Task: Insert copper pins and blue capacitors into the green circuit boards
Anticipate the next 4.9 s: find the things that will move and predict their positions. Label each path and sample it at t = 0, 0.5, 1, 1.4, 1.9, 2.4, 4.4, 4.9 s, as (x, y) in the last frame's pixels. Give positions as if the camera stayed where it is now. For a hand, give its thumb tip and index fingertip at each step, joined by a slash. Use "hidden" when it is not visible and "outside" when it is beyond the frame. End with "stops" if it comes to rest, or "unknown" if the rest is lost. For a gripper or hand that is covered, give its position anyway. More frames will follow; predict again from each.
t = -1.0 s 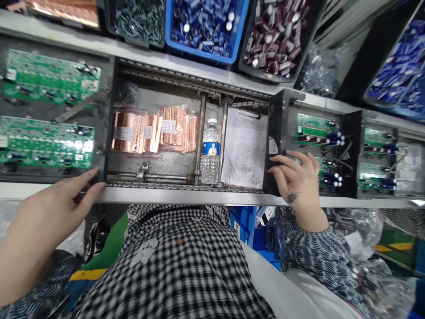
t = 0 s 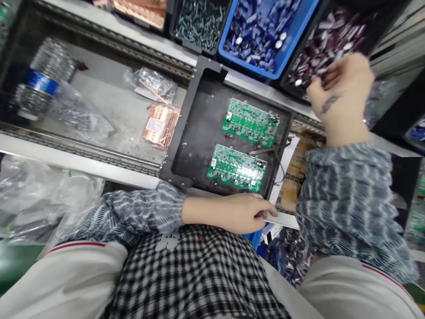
handful of maroon capacitors: (263, 214) (237, 175) (228, 163) (225, 160) (220, 162) (227, 152) hidden hidden
left hand: (261, 218)/(274, 217) (250, 179)/(247, 168) (232, 151)/(233, 162) (238, 141)/(233, 161) (220, 169)/(232, 155) (227, 154)/(226, 155) unknown
right hand: (311, 85)/(322, 77) (258, 134)/(254, 134) (257, 135)/(253, 133) (248, 146)/(247, 128) (245, 133)/(244, 129) (245, 133)/(241, 130) (230, 125)/(227, 122) (232, 130)/(230, 112)

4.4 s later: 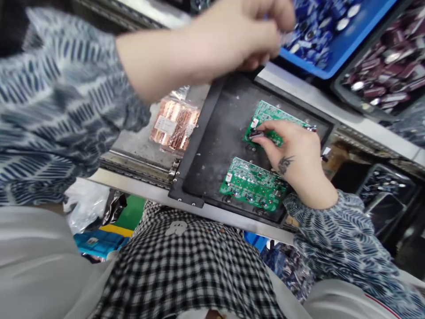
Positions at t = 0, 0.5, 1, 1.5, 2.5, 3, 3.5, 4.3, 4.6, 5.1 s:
small black capacitor: hidden (267, 140) (317, 133) (313, 135) hidden hidden hidden hidden hidden hidden
small black capacitor: hidden hidden hidden hidden (302, 197) (287, 189) (287, 188) hidden hidden hidden
small black capacitor: hidden hidden hidden hidden hidden hidden hidden (297, 181) (318, 137) (313, 133)
right hand: (254, 137)/(251, 133) (259, 151)/(261, 129) (321, 132)/(322, 135) (314, 136)/(315, 140) (304, 200)/(301, 199) (291, 193)/(289, 195) (291, 190)/(289, 193) (301, 187)/(292, 184) (323, 141)/(319, 137) (314, 135)/(312, 134)

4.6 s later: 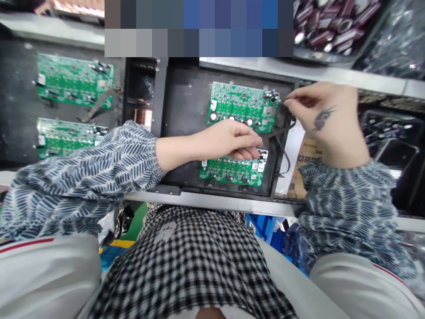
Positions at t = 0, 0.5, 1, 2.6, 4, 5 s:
small black capacitor: hidden hidden (261, 141) (263, 157) hidden hidden
bunch of copper pin strips: hidden hidden hidden hidden (234, 67) (248, 58)
copper pin strip: hidden hidden hidden hidden (240, 79) (235, 98)
left hand: (260, 140)/(262, 148) (256, 143)/(261, 143) (261, 145)/(262, 154) outside (236, 85)/(233, 100) (227, 77)/(231, 78)
right hand: (287, 103)/(283, 101) (280, 101)/(278, 101) (261, 145)/(254, 142) (268, 162)/(260, 160) (235, 107)/(223, 106) (245, 106)/(239, 102)

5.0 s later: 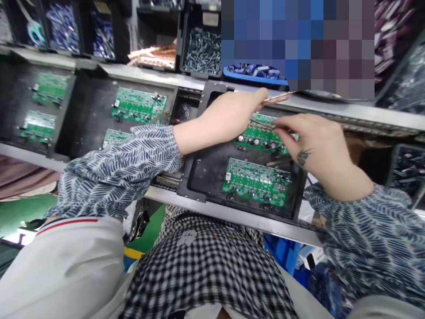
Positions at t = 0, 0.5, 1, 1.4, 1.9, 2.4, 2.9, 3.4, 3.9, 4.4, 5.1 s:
bunch of copper pin strips: (276, 97) (258, 100) (251, 138) (249, 119) (277, 116) hidden hidden hidden hidden hidden hidden
copper pin strip: hidden hidden (252, 177) (251, 175) (304, 162) (247, 182) (247, 176) (252, 187) (252, 187) (252, 187) hidden
left hand: (257, 109)/(260, 110) (246, 112)/(248, 113) (237, 140)/(241, 144) (234, 132)/(243, 131) (249, 136)/(264, 129) (194, 35)/(177, 28) (285, 58)/(289, 24) (278, 54)/(270, 47) (278, 55)/(268, 52) (284, 17)/(279, 16) (310, 162)/(311, 174)
right hand: (272, 132)/(265, 128) (272, 141)/(264, 137) (270, 183)/(258, 180) (268, 185)/(256, 181) (296, 160)/(294, 147) (258, 190)/(240, 187) (266, 177)/(253, 172) (268, 154)/(264, 153) (297, 139)/(301, 120) (337, 152)/(345, 134) (334, 162)/(341, 150)

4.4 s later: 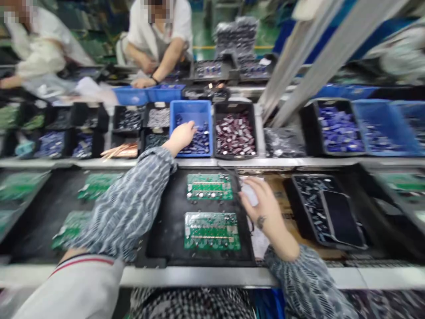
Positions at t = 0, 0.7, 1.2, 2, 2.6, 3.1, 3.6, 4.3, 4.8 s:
handful of blue capacitors: hidden (220, 216) (224, 219) (220, 224) (224, 218) (221, 218) (225, 216) (221, 223) (232, 228)
blue capacitor: hidden (242, 203) (226, 186) stops
blue capacitor: hidden hidden hidden (224, 205) (227, 196) stops
left hand: (195, 130)/(194, 129) (228, 206)/(232, 214) (229, 212)/(237, 220) (225, 224)/(230, 220) (224, 212)/(230, 216) (223, 219)/(229, 213) (228, 212)/(226, 217) (233, 231)/(234, 230) (232, 226)/(229, 227)
right hand: (243, 194)/(242, 183) (236, 204)/(232, 196) (224, 188)/(225, 188) (227, 207)/(222, 202) (230, 198)/(227, 197) (232, 198)/(232, 194) (231, 191)/(232, 190) (234, 198)/(233, 196) (236, 199)/(238, 197)

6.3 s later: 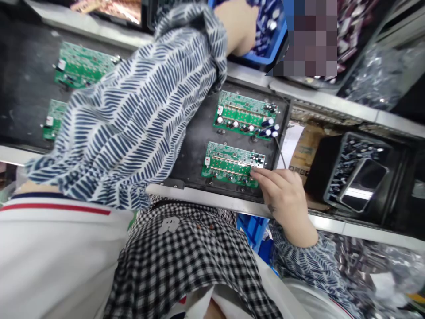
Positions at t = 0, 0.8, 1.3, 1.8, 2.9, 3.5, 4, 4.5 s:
handful of blue capacitors: hidden (272, 29) (207, 220) (225, 221) (236, 200) (239, 203) (220, 231) (112, 166)
blue capacitor: hidden hidden (273, 199) (256, 183) (252, 183) stops
blue capacitor: hidden hidden hidden hidden hidden (244, 203) (268, 190) (263, 185)
right hand: (259, 181)/(247, 173) (275, 169)/(298, 144) (264, 200)/(264, 196) (254, 186)/(258, 182) (262, 180)/(264, 177) (261, 182)/(258, 179) (263, 194)/(267, 190) (263, 187)/(266, 184)

